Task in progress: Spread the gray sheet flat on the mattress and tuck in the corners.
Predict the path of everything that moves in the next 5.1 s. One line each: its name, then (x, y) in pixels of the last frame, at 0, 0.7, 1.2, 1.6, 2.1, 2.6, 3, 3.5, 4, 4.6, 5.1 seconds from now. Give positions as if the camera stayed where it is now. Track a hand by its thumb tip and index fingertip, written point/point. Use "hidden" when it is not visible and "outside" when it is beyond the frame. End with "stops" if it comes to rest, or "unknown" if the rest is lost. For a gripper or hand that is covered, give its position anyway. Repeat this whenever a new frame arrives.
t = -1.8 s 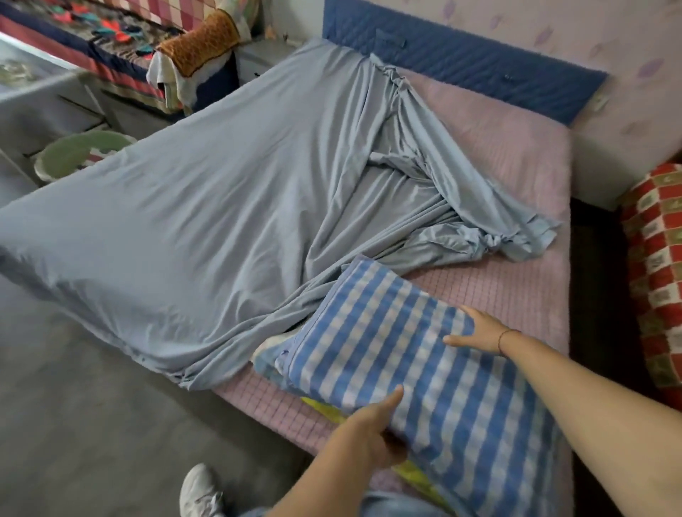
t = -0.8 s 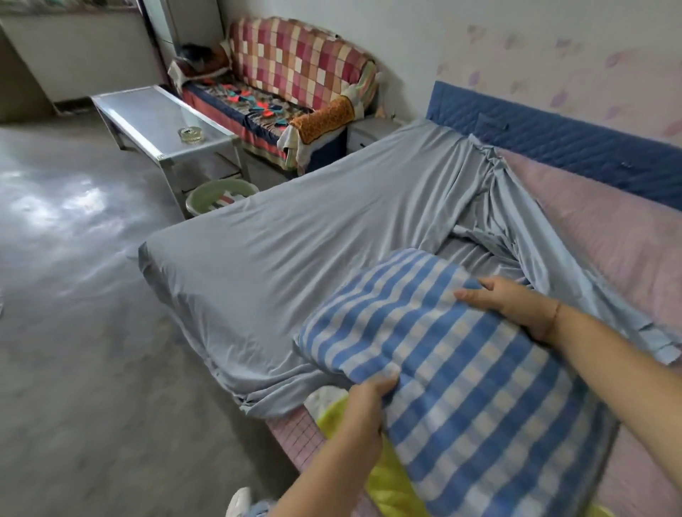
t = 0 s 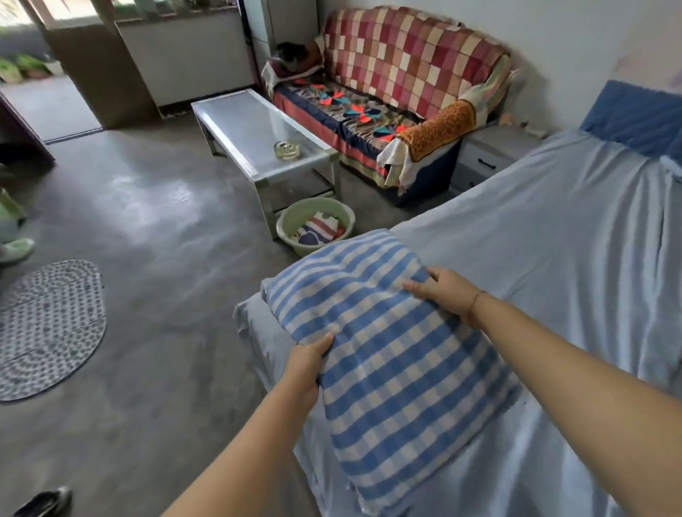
blue and white checked pillow: (386, 352) (479, 407) stops
yellow pillow: hidden hidden hidden hidden hidden hidden outside (366, 339) (359, 342) (356, 332) (356, 332)
left hand: (338, 332)/(329, 335) (383, 345)/(365, 356) outside outside outside outside (499, 503)/(482, 490) (326, 301)/(302, 312) (339, 348)/(315, 351) outside outside
right hand: (399, 279)/(402, 274) (445, 318)/(458, 303) outside outside outside outside (680, 463)/(650, 453) (405, 272)/(412, 261) (418, 324)/(419, 315) outside outside

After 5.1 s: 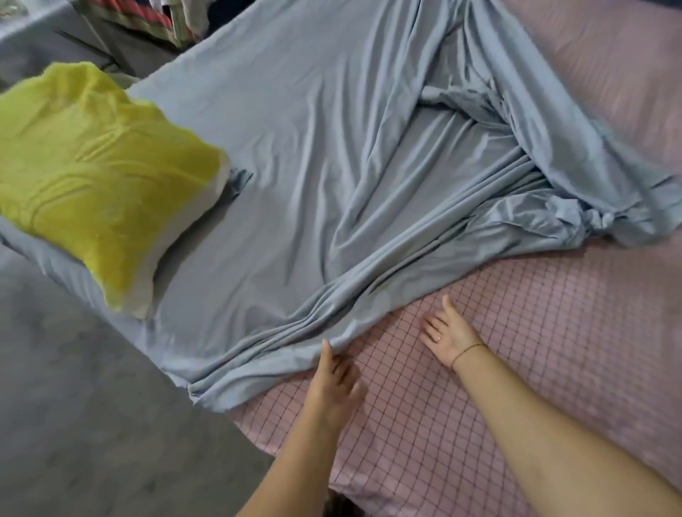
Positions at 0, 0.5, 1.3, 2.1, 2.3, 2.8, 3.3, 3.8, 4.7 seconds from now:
gray bed sheet: (357, 171) (355, 191) (404, 262) (411, 259) (431, 263) (429, 267) (474, 284) (513, 313) (520, 309)
left hand: (329, 341)/(346, 356) (353, 381)/(357, 388) outside outside outside outside outside outside outside
right hand: (442, 293)/(429, 309) (469, 295)/(459, 310) outside (662, 507)/(626, 499) (657, 448)/(622, 446) (659, 400)/(597, 389) outside outside outside

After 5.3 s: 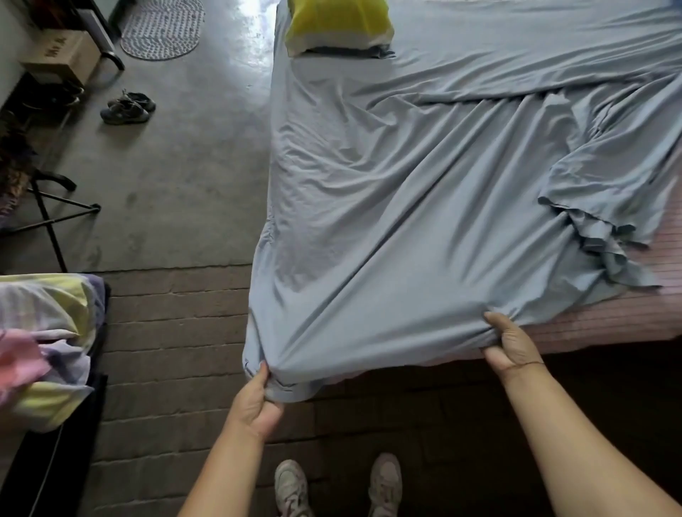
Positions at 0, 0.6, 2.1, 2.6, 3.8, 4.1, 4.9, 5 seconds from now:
gray bed sheet: (448, 171) (464, 166) (476, 156) (474, 162) (445, 204) (450, 189) (468, 155) (468, 155)
left hand: (278, 350)/(282, 346) (301, 333)/(307, 332) (290, 300)/(308, 316) (327, 324)/(322, 335) (305, 374)/(291, 387) (289, 350)/(287, 368) (241, 334)/(251, 347) (256, 322)/(265, 335)
right hand: (476, 316)/(481, 299) (482, 298)/(479, 292) (510, 240)/(501, 239) (554, 257)/(531, 247) (497, 352)/(501, 367) (487, 359)/(492, 383) (427, 341)/(428, 356) (443, 340)/(441, 355)

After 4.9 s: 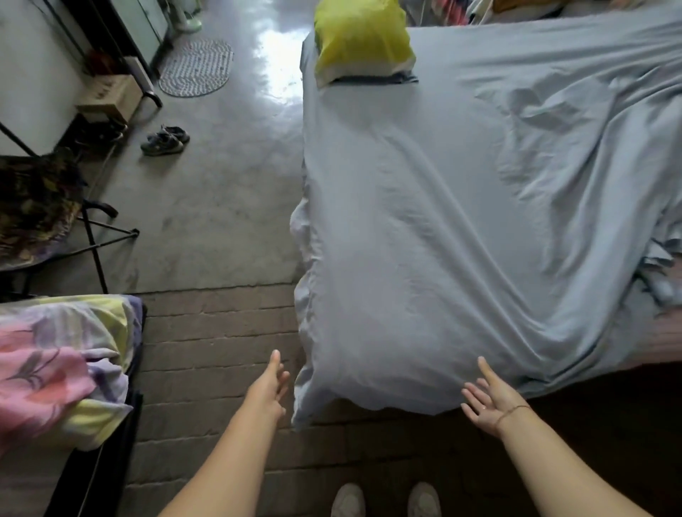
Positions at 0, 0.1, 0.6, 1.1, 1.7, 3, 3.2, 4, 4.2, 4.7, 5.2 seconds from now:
gray bed sheet: (490, 181) (490, 181) (490, 181) (490, 181) (490, 181) (574, 152) (617, 146) outside outside outside outside
left hand: (284, 350)/(292, 363) (300, 337)/(307, 351) (537, 269)/(521, 291) outside outside outside outside outside outside outside outside
right hand: (471, 357)/(471, 373) (490, 355)/(486, 372) outside/(673, 366) outside outside outside outside outside outside outside outside

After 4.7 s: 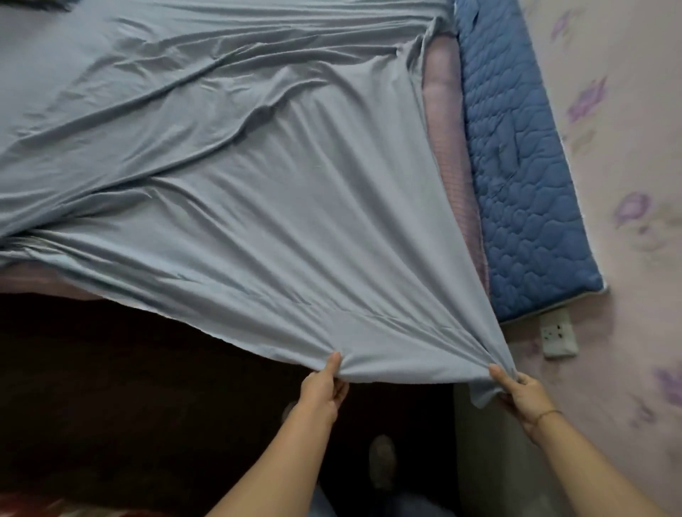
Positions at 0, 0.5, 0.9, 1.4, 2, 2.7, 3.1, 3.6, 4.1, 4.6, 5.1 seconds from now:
gray bed sheet: (245, 149) (273, 168) (272, 178) (221, 166) (221, 166) (221, 166) (221, 166) (114, 151) (103, 137) (93, 131) (98, 153)
left hand: (341, 352)/(339, 360) (396, 384)/(395, 391) (414, 412)/(410, 419) (376, 397)/(373, 411) (177, 303)/(192, 318) (126, 202)/(115, 209) (129, 184)/(110, 179) (120, 180)/(116, 183) (111, 192)/(107, 194) (123, 203)/(114, 205) (143, 251)/(139, 255)
right hand: (482, 361)/(485, 373) (536, 374)/(534, 380) (554, 390)/(549, 392) (524, 378)/(520, 380) (310, 274)/(316, 281) (163, 190)/(185, 186) (127, 181)/(151, 154) (135, 179)/(132, 172) (127, 188)/(134, 187) (115, 209)/(131, 198) (162, 251)/(166, 239)

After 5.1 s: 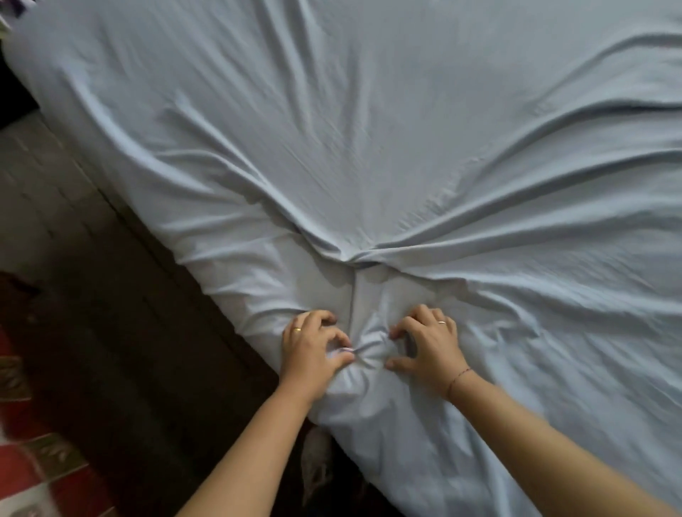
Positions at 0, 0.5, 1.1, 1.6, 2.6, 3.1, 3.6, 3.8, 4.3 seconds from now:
gray bed sheet: (394, 171) (420, 227) (416, 234) (541, 318) (548, 292) (527, 281) (527, 281) (529, 288) (539, 301)
left hand: (360, 355)/(348, 344) (337, 379)/(330, 385) (336, 438)/(326, 436) outside/(479, 495) outside outside outside outside outside
right hand: (381, 365)/(390, 334) (384, 384)/(395, 392) (366, 441)/(375, 427) outside/(551, 496) outside outside outside outside outside

